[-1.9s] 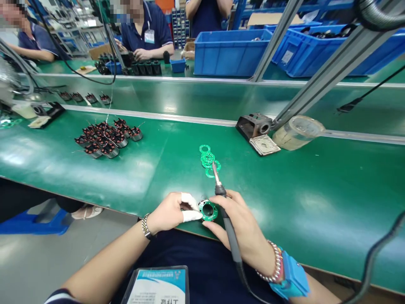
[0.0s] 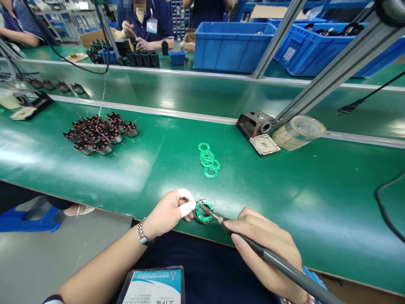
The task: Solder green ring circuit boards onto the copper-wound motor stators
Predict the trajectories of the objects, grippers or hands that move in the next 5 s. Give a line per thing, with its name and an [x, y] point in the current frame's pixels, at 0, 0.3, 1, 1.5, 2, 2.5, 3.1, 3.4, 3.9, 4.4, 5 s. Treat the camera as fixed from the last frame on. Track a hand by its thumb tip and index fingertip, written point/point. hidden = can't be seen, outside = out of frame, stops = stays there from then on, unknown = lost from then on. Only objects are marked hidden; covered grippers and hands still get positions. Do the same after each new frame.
soldering iron: [259, 250] [259, 251] [221, 223] [221, 221] [221, 221] [230, 217] [227, 219] [226, 219] [223, 216] [222, 216] [234, 167]
motor stator with green ring board: [203, 212] [203, 212] [204, 211] [203, 210] [203, 210] [204, 213] [203, 213] [202, 211] [204, 207] [204, 206] [182, 148]
left hand: [198, 204]/[194, 207] [197, 204]/[193, 207] [198, 206]/[195, 201] [190, 209]/[193, 208] [190, 216]/[197, 207] [187, 216]/[192, 202] [189, 209]/[196, 205] [189, 217]/[199, 199] [187, 210]/[196, 206] [192, 213]/[198, 210] [185, 155]/[180, 136]
right hand: [237, 232]/[225, 227] [236, 233]/[223, 229] [203, 220]/[203, 202] [203, 219]/[202, 201] [204, 218]/[203, 203] [212, 216]/[208, 197] [210, 218]/[208, 201] [208, 216]/[207, 199] [206, 213]/[206, 197] [206, 212]/[206, 197] [220, 171]/[222, 155]

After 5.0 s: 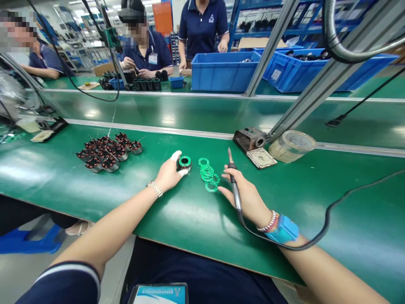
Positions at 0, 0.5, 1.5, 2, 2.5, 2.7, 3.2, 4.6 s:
soldering iron: [234, 182] [218, 171] [235, 234] [236, 253] [247, 252] [247, 244] [277, 257] [266, 257]
motor stator with green ring board: [184, 164] [185, 140] stops
copper-wound motor stator: hidden [124, 144] [183, 204] [193, 216] [198, 229] [198, 226] [196, 214] [196, 212]
green ring circuit board: hidden [212, 186] [217, 222] stops
left hand: [187, 170]/[182, 152] [145, 149]/[142, 144] [188, 213]/[183, 192] [199, 222]/[191, 203] [203, 244]/[205, 216] [196, 234]/[205, 213] [193, 219]/[203, 209] [190, 219]/[204, 211]
right hand: [221, 186]/[222, 171] [209, 171]/[208, 162] [221, 226]/[218, 215] [221, 233]/[218, 230] [225, 232]/[224, 230] [231, 233]/[229, 226] [252, 240]/[243, 235] [244, 242]/[234, 237]

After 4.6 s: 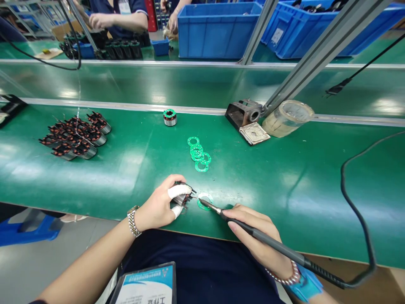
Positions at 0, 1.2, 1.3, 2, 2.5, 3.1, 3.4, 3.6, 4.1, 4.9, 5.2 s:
soldering iron: [253, 231] [317, 143] [326, 146] [242, 213] [225, 203] [210, 204] [209, 205] [209, 203] [207, 207] [205, 204] [227, 205]
copper-wound motor stator: [183, 194] [182, 195] [183, 196] [188, 199] stops
green ring circuit board: [205, 202] [205, 202] [205, 202] [212, 201] [206, 192] [191, 200] stops
left hand: [178, 201]/[191, 193] [175, 201]/[190, 192] [176, 201]/[190, 192] [191, 209]/[188, 184] [190, 209]/[188, 184] [189, 208]/[190, 184] [190, 209]/[192, 185] [189, 208]/[191, 185] [189, 208]/[189, 183] [190, 207]/[189, 184] [191, 214]/[186, 180]
right hand: [232, 219]/[222, 215] [304, 127]/[304, 121] [304, 132]/[304, 124] [212, 208]/[218, 190] [201, 199]/[204, 179] [185, 211]/[188, 190] [185, 212]/[189, 190] [185, 211]/[189, 190] [189, 209]/[187, 194] [187, 206]/[187, 192] [201, 205]/[204, 192]

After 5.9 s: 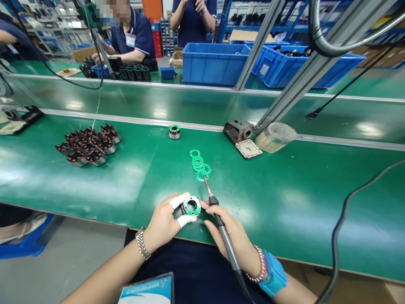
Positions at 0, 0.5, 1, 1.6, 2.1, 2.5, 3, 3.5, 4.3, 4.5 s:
soldering iron: [221, 227] [206, 212] [208, 212] [246, 237] [242, 236] [242, 227] [214, 214] [204, 213] [237, 226] [244, 229]
left hand: [193, 217]/[190, 195] [183, 195]/[180, 195] [189, 197]/[186, 203] [188, 198]/[185, 204] [187, 199]/[185, 205] [188, 198]/[184, 204] [187, 221]/[189, 220] [189, 207]/[185, 209] stops
right hand: [210, 220]/[206, 211] [194, 213]/[190, 200] [195, 205]/[189, 200] [222, 222]/[211, 216] [217, 222]/[206, 217] [216, 211]/[209, 203] [198, 212]/[192, 200] [192, 204]/[185, 201] [213, 213]/[205, 204] [220, 218]/[210, 213]

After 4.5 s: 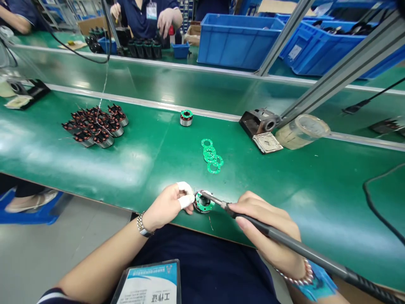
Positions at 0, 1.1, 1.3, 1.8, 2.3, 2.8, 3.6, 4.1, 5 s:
soldering iron: [269, 231] [227, 207] [228, 207] [227, 211] [217, 214] [233, 219] [259, 247] [269, 242] [217, 208]
left hand: [197, 197]/[193, 199] [195, 196]/[193, 198] [198, 213]/[199, 214] [196, 211]/[199, 214] [198, 206]/[192, 208] [194, 203]/[191, 207] [192, 202]/[190, 206] [193, 203]/[190, 206] [181, 204]/[191, 203]
right hand: [237, 214]/[227, 209] [211, 204]/[202, 199] [212, 204]/[203, 198] [209, 206]/[202, 199] [202, 202]/[196, 197] [212, 203]/[206, 202] [230, 227]/[216, 225] [236, 222]/[227, 213] [199, 209]/[200, 192]

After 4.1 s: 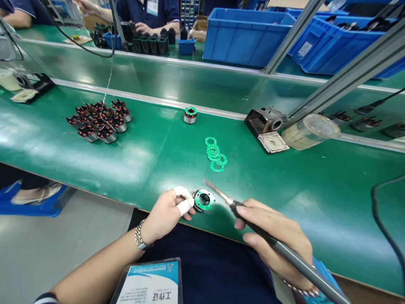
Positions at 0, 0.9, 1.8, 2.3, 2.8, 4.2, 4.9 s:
soldering iron: [275, 243] [220, 207] [228, 203] [226, 200] [226, 206] [227, 207] [298, 170]
copper-wound motor stator: [202, 201] [202, 200] [207, 198] [207, 198] [206, 198] [209, 195] [190, 123]
green ring circuit board: [204, 199] [203, 198] [209, 196] [208, 196] [207, 196] [209, 193] [190, 121]
left hand: [195, 200]/[192, 204] [183, 201]/[193, 201] [189, 201]/[197, 191] [191, 191]/[196, 189] [193, 202]/[201, 196] [197, 204]/[203, 193] [190, 129]/[199, 106]
right hand: [240, 221]/[231, 212] [202, 207]/[203, 190] [212, 204]/[211, 184] [210, 203]/[209, 186] [209, 203]/[208, 185] [210, 202]/[210, 186] [276, 164]/[284, 150]

